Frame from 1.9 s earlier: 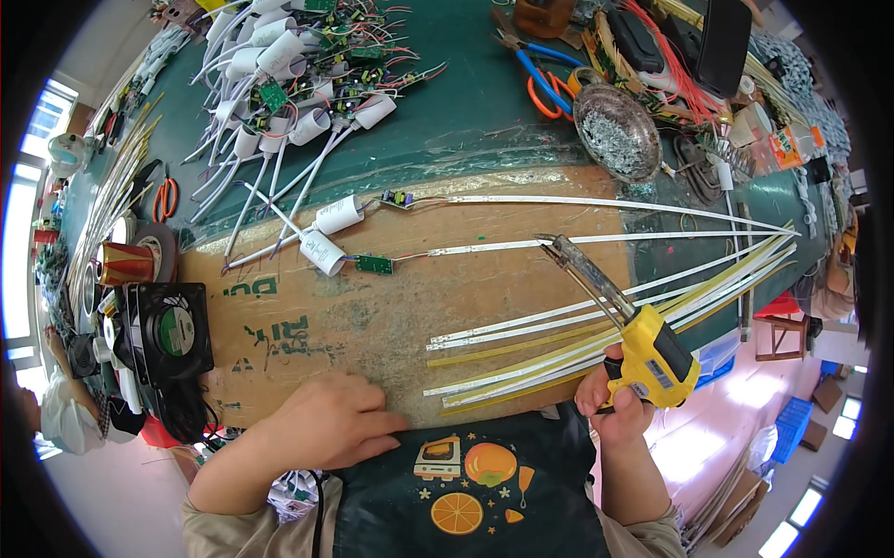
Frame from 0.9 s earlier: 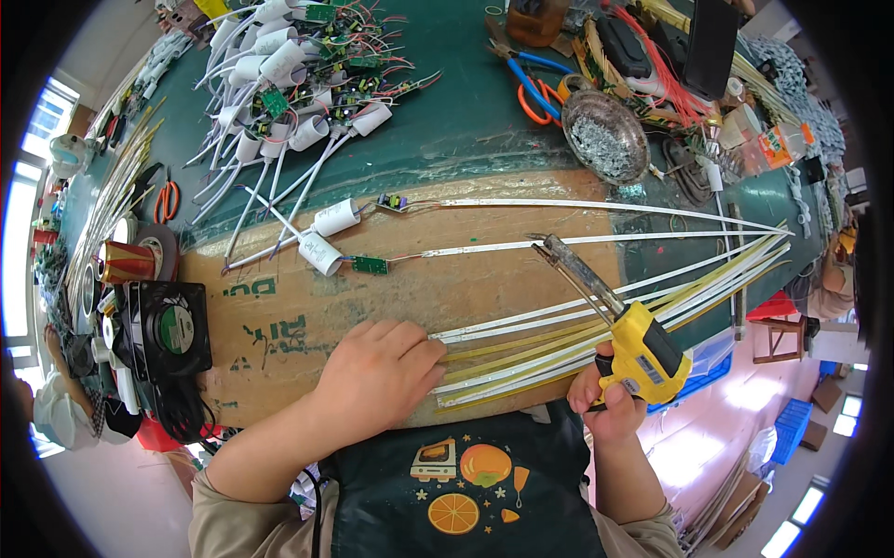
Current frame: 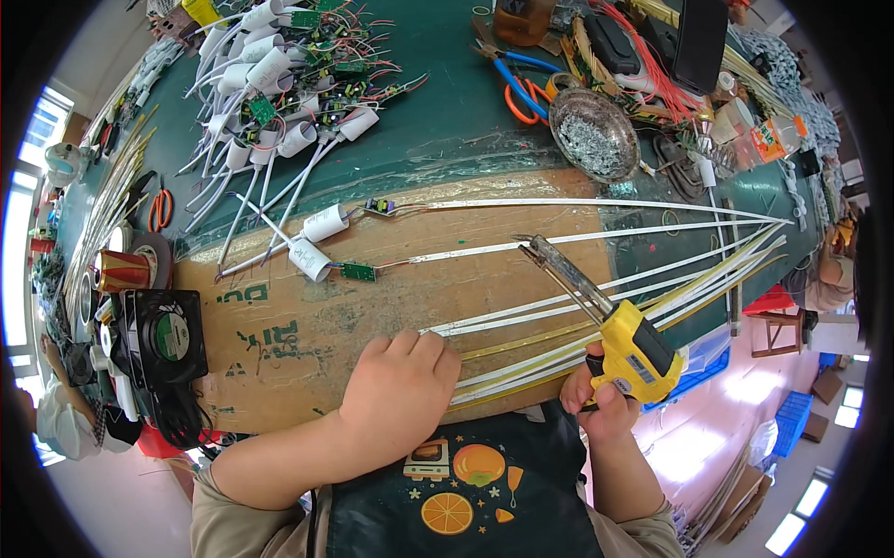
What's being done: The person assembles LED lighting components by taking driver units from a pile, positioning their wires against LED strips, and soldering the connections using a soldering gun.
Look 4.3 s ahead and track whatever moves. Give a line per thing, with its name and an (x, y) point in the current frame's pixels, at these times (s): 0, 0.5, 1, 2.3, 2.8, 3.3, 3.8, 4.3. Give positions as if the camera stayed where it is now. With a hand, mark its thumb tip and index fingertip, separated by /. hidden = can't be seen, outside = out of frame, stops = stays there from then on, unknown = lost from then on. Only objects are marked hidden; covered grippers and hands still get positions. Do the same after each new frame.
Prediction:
yellow soldering gun: (629, 339) (631, 339) hidden (720, 338) (771, 318) (791, 297) (764, 253) (765, 292)
long white and yellow LED strip: (578, 326) (578, 328) (580, 326) (605, 347) (611, 340) (612, 326) (612, 310) (605, 312)
left hand: (438, 379)/(438, 368) (444, 373)/(439, 365) (426, 386)/(445, 353) (451, 390)/(463, 365) (457, 403)/(463, 364) (456, 402)/(464, 362) (455, 402)/(463, 363) (443, 402)/(444, 386)

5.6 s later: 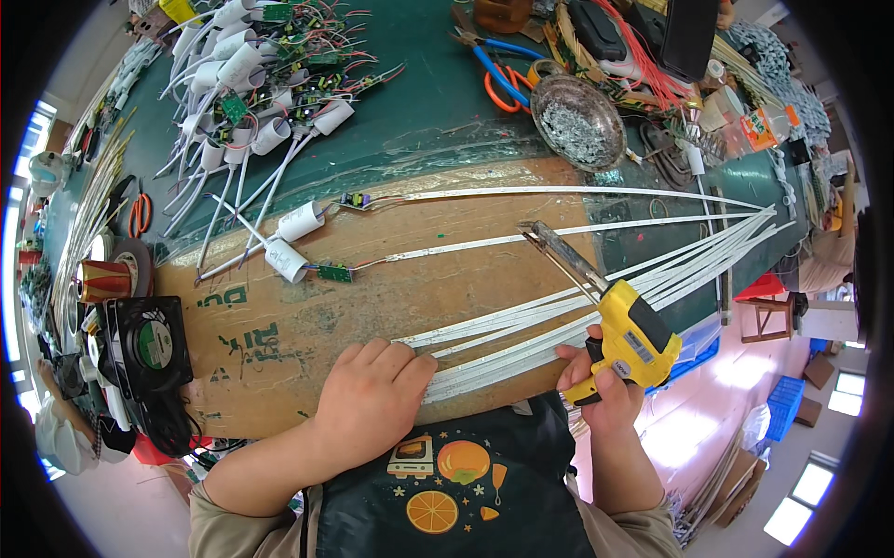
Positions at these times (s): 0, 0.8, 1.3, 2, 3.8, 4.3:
yellow soldering gun: (629, 319) (622, 333) (605, 335) (598, 330) (604, 333) (558, 400)
white LED driver with cable and circuit board: (240, 64) (240, 64) (240, 64) hidden (284, 358) (299, 364)
left hand: (419, 381)/(425, 372) (429, 479)/(430, 357) (405, 439)/(396, 333) (253, 77)/(260, 43) (368, 343)/(383, 325) (375, 381)/(395, 358)
right hand: (602, 370)/(591, 325) (589, 392)/(575, 332) (574, 391)/(561, 336) (568, 385)/(557, 330) (573, 392)/(557, 328) (536, 454)/(525, 419)

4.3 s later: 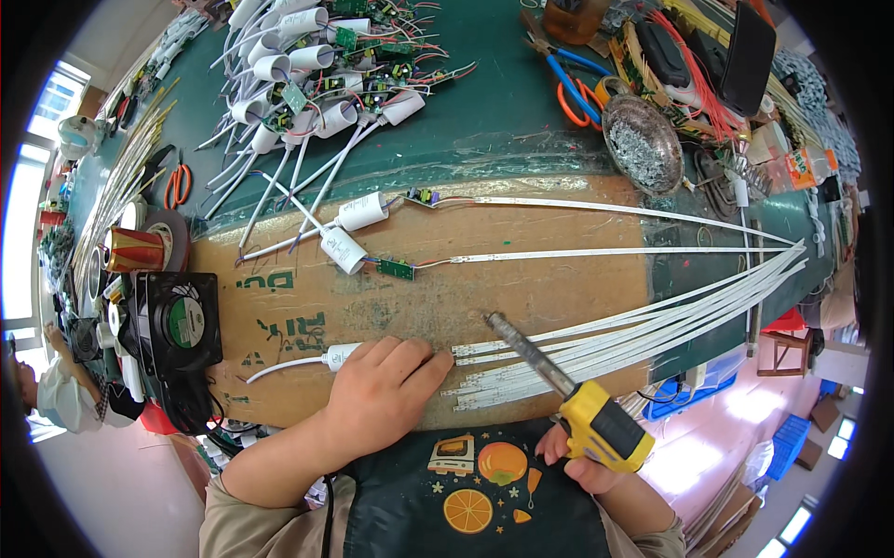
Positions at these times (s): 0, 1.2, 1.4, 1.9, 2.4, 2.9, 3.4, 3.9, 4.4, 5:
yellow soldering gun: (595, 414) (576, 437) (576, 434) (576, 432) (582, 431) (587, 429) (583, 430) stops
right hand: (569, 465)/(561, 430) (550, 471)/(559, 465) (550, 469)/(560, 464) (548, 469)/(557, 465) (554, 467)/(556, 455) (557, 467)/(560, 457) (554, 467)/(556, 453) stops

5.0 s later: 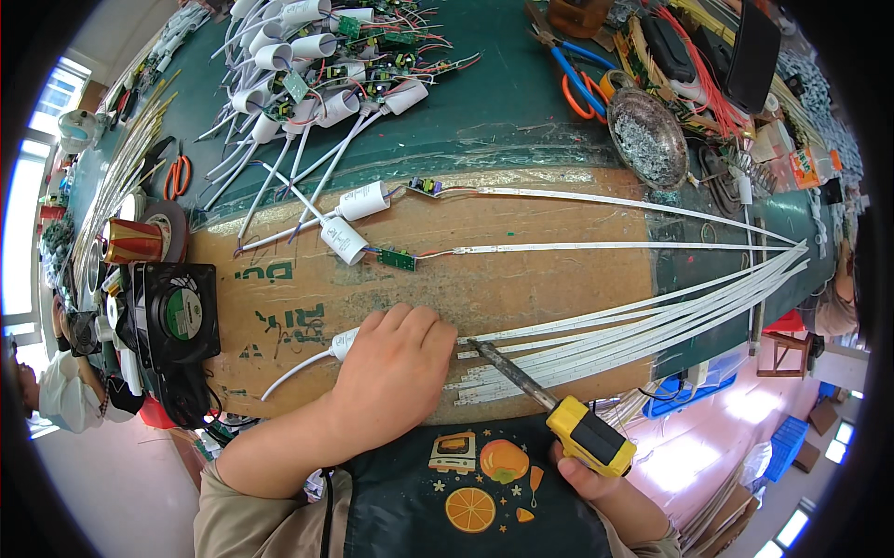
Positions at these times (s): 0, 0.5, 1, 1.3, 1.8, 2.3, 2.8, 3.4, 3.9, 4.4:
yellow soldering gun: (578, 424) (574, 424) (584, 427) (577, 425) (572, 423) (579, 424) (571, 422) (574, 427) (568, 426) (618, 403)
right hand: (549, 463)/(556, 444) (547, 463)/(553, 454) (553, 465)/(556, 452) (548, 464)/(554, 450) (543, 461)/(549, 452) (550, 462)/(555, 450) (544, 463)/(550, 438) (543, 467)/(548, 435) (541, 464)/(551, 429) (583, 441)/(588, 414)

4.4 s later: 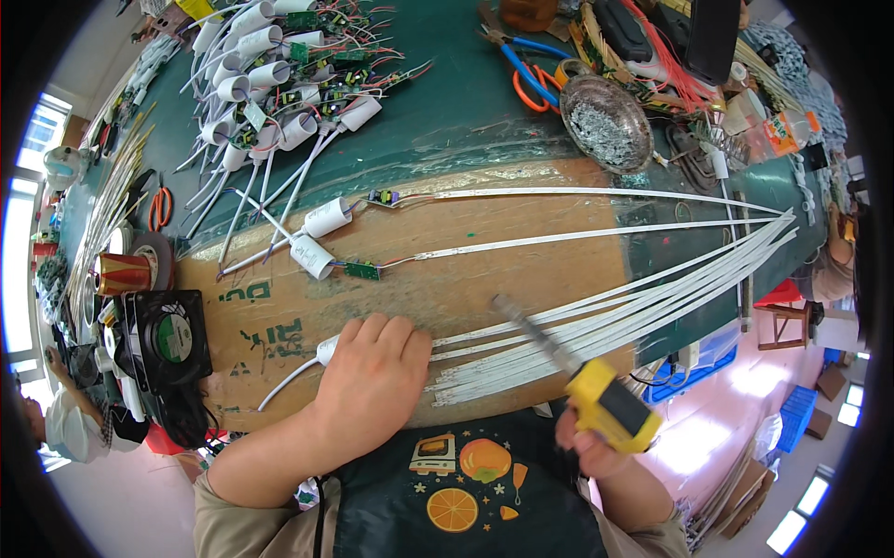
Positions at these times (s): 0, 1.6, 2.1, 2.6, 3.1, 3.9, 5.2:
yellow soldering gun: (602, 393) (565, 422) (566, 421) stops
right hand: (569, 434)/(573, 407) (537, 464)/(543, 435) (537, 460)/(544, 429) (541, 458)/(545, 427) (541, 457)/(547, 431) (539, 459)/(545, 426) (538, 458)/(542, 434)

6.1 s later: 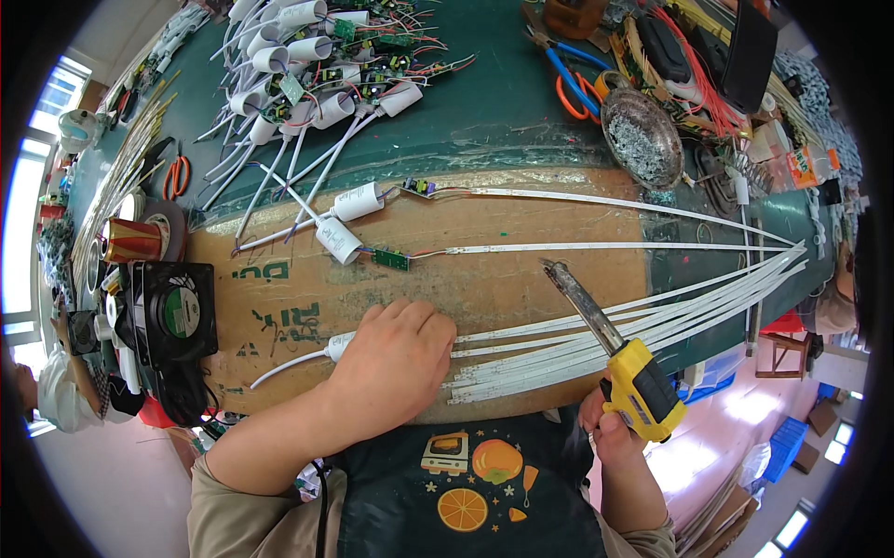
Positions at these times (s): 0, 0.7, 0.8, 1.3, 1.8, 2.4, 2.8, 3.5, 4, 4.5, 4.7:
yellow soldering gun: (637, 377) (629, 376) (628, 376) (625, 373) (649, 373) (658, 358) (656, 357) (633, 353) (630, 347) (624, 352) (655, 356)
white LED driver with cable and circuit board: hidden hidden hidden (339, 347) (342, 338) (352, 168) stops
long white LED strip: (620, 307) (620, 307) (620, 307) (626, 307) (634, 295) (654, 210) stops
right hand: (598, 421)/(603, 367) (590, 415)/(591, 407) (589, 414)/(591, 408) (590, 414)/(590, 406) (611, 419)/(610, 369) (631, 405)/(621, 353) (626, 404)/(618, 353) (608, 399)/(602, 351) (602, 389)/(600, 363) (598, 393)/(596, 360) (621, 405)/(617, 352)

